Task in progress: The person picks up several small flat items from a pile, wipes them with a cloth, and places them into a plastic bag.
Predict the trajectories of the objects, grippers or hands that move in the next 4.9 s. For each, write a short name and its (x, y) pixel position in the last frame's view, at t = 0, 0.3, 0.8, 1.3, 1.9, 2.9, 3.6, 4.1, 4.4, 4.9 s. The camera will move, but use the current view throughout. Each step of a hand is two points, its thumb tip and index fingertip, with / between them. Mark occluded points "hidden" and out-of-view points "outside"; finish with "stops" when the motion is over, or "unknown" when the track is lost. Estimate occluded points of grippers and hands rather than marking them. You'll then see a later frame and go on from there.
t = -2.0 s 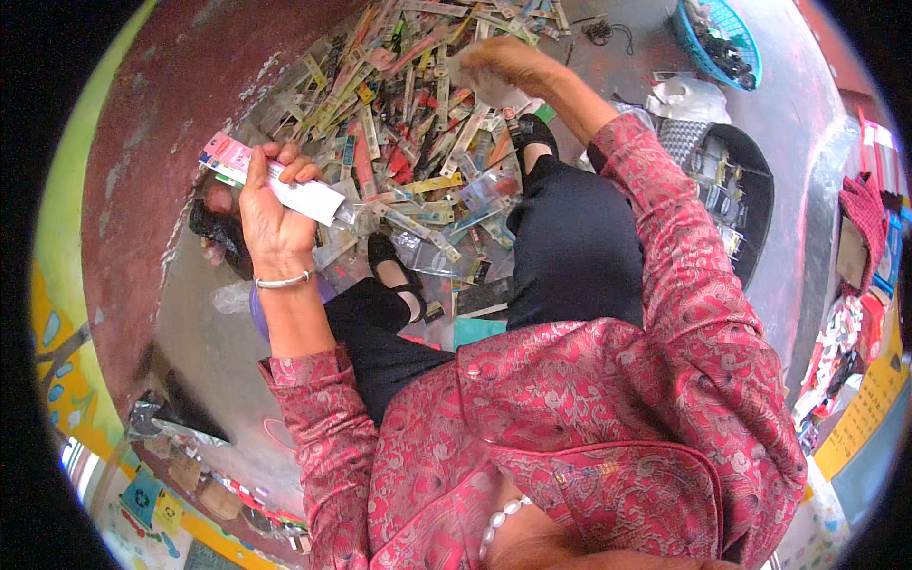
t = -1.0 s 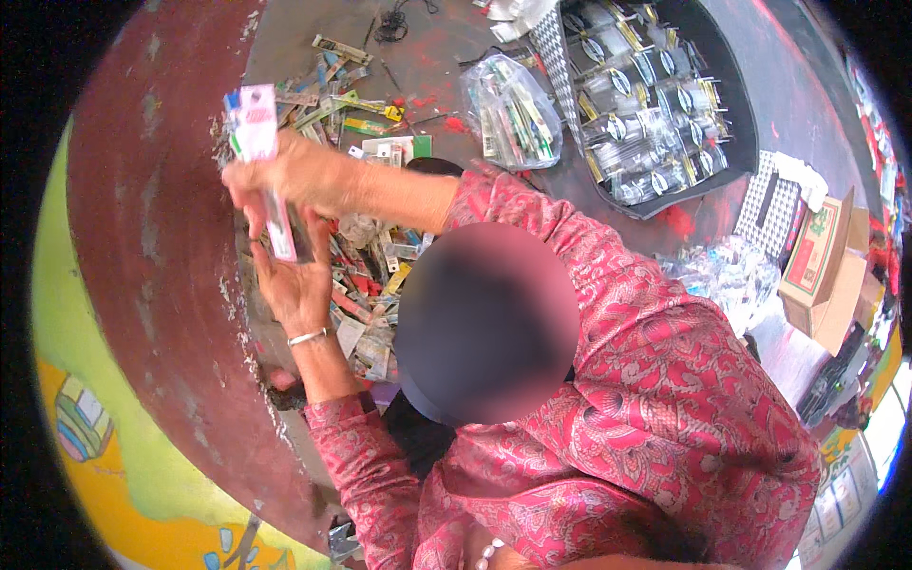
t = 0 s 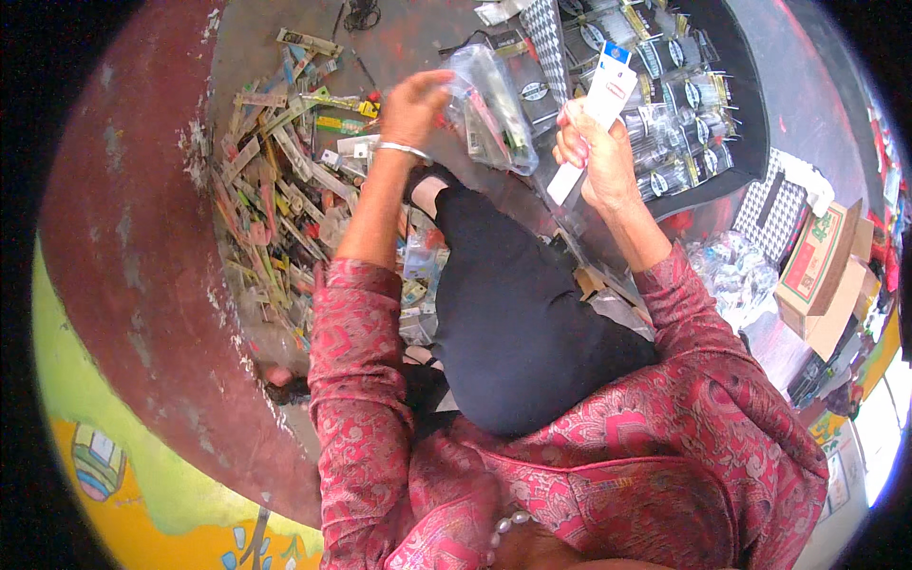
bunch of pink and white flat packets: (593, 121) (547, 81) (446, 65) (391, 143) (486, 58) (419, 144) (431, 127) (409, 130) (421, 126) (443, 118)
clear plastic bag of packets: (489, 108) (454, 125) (415, 142) (429, 129) (425, 136) (423, 127) (421, 124) (413, 128) (416, 132) (452, 135)
left hand: (447, 94)/(449, 79) (396, 94)/(394, 86) (362, 146)/(360, 132) (361, 145)/(349, 126) (364, 147)/(376, 136) (360, 156)/(344, 134) (364, 149)/(361, 149) (359, 147)/(361, 146) (356, 136)/(357, 136) (357, 104)/(352, 100)
right hand: (571, 107)/(563, 123) (517, 67)/(502, 87) (403, 62)/(394, 70) (404, 141)/(395, 130) (458, 42)/(447, 57) (418, 143)/(410, 132) (406, 130)/(409, 112) (442, 118)/(438, 101) (495, 131)/(496, 121) (533, 152)/(512, 142)

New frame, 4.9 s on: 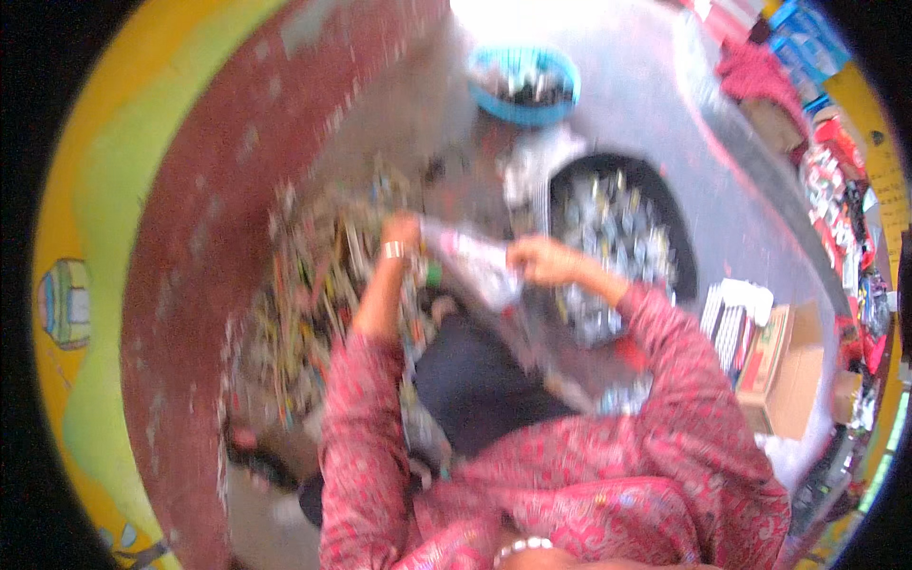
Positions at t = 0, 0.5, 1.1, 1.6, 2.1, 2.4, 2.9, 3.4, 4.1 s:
bunch of pink and white flat packets: (467, 255) (489, 246) hidden hidden hidden hidden hidden hidden hidden
left hand: (410, 236)/(408, 232) (454, 199)/(458, 197) (422, 213)/(422, 187) unknown
right hand: (519, 274)/(508, 267) (523, 301)/(514, 291) (520, 293)/(507, 266) unknown

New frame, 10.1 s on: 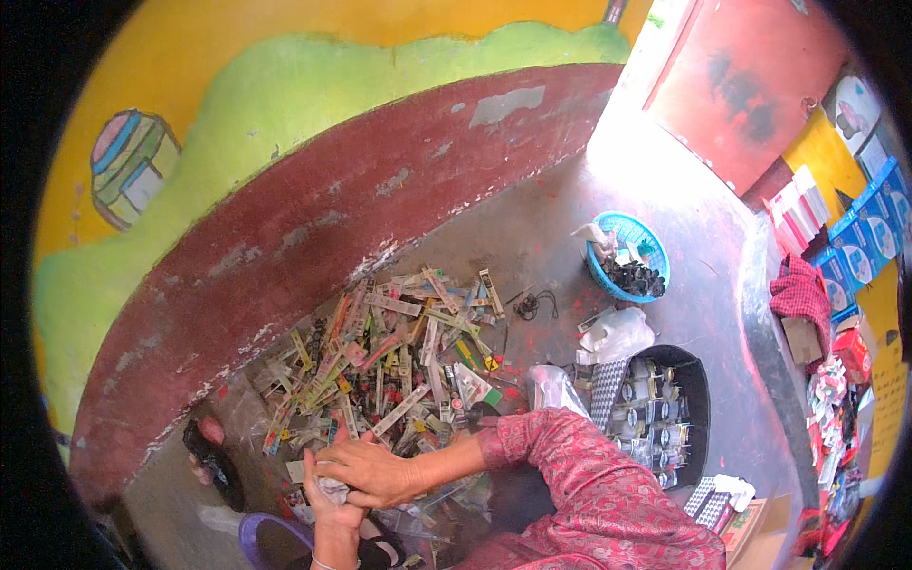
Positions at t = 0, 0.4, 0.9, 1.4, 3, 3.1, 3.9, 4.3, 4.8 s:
white wiping cloth: (333, 487) (385, 395) hidden hidden hidden hidden hidden hidden hidden
pale blue flat packet: hidden hidden (347, 420) (347, 420) (347, 420) (347, 420) (359, 432) (374, 435) (405, 414)
left hand: (307, 443)/(345, 426) (329, 461)/(352, 435) (407, 484)/(423, 476) (415, 511)/(424, 499) (411, 521)/(416, 509) (412, 521)/(418, 509) (420, 520)/(426, 504) (417, 516)/(423, 504) (422, 506)/(428, 494)
right hand: (350, 486)/(322, 467) (374, 408)/(380, 408) (412, 346)/(408, 328) (381, 407)/(379, 405) (437, 430)/(439, 428) (440, 427)/(442, 424) (391, 452)/(391, 448) (404, 447)/(406, 439) (436, 421)/(442, 410)

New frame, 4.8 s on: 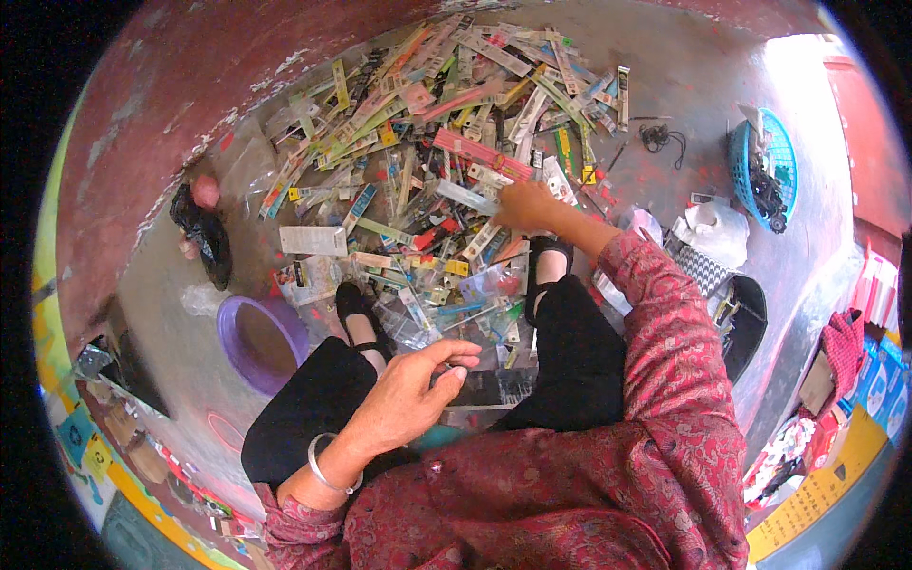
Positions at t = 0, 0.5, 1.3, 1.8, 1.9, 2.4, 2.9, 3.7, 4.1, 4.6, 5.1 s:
white wiping cloth: hidden hidden (526, 241) (501, 347) (537, 368) (590, 94) (484, 422) (476, 471) (459, 509) outside (531, 354)
pink striped flat packet: (482, 155) (465, 172) (448, 203) (348, 360) (364, 383) (379, 498) (309, 383) (266, 463) (210, 382) (286, 415) (235, 364)
pale blue flat packet: (467, 198) (509, 210) stops
left hand: (462, 372)/(472, 348) (464, 372)/(473, 351) (398, 307)/(407, 268) (342, 319)/(385, 241) (360, 337)/(392, 250) (397, 476)/(425, 346) (274, 340)/(313, 256) (269, 405)/(279, 384) (238, 410)/(236, 276) (216, 379)/(241, 267) (139, 356)/(143, 271)
right hand: (499, 218)/(510, 205) (489, 184)/(496, 181) (457, 212)/(466, 214) (436, 296)/(449, 303) (482, 286)/(470, 267) (562, 58)/(573, 40) (395, 418)/(436, 381) (409, 461)/(416, 435) (440, 376)/(448, 387) outside (493, 358)/(536, 337)

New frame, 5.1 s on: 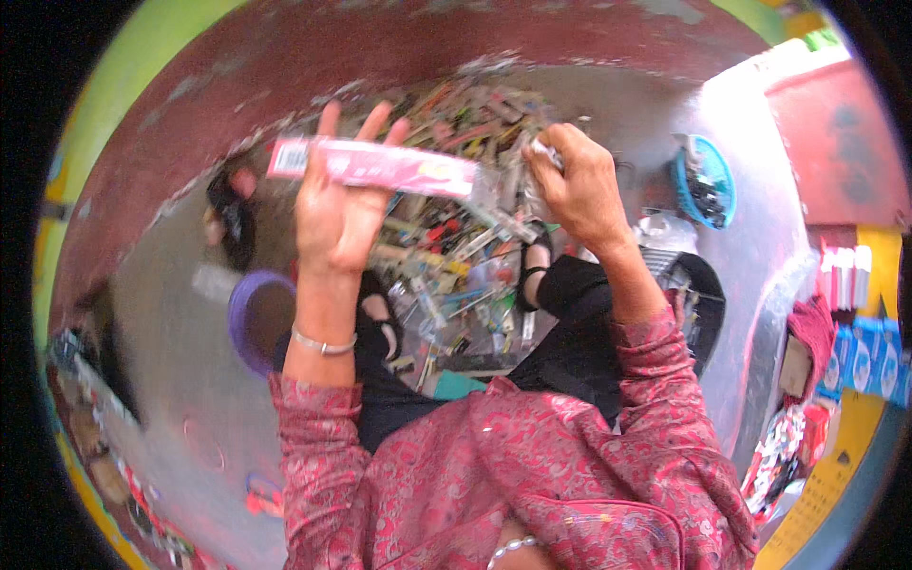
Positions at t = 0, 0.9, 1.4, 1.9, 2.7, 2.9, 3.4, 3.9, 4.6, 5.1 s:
white wiping cloth: (544, 154) (505, 276) (553, 126) (565, 132) (599, 183) (590, 141) (592, 136) (593, 194) (592, 190) (482, 230)
pink striped flat packet: (379, 168) (325, 158) (511, 223) (468, 222) (532, 214) (499, 219) (499, 207) (544, 179) (602, 137) (536, 128)
left hand: (310, 139)/(339, 104) (335, 148)/(352, 129) (505, 263)/(514, 216) (465, 257)/(476, 209) (496, 258)/(522, 273) (501, 239)/(498, 245) (495, 237)/(487, 240) (514, 247)/(529, 258) (498, 222)/(501, 247) (457, 193)/(462, 182)
right hand: (530, 154)/(545, 149) (457, 251)/(477, 245) (557, 104)/(562, 97) (570, 97)/(571, 87) (570, 135)/(558, 140) (585, 92)/(576, 98) (592, 94)/(583, 110) (562, 139)/(557, 144) (578, 140)/(571, 144) (492, 195)/(501, 191)

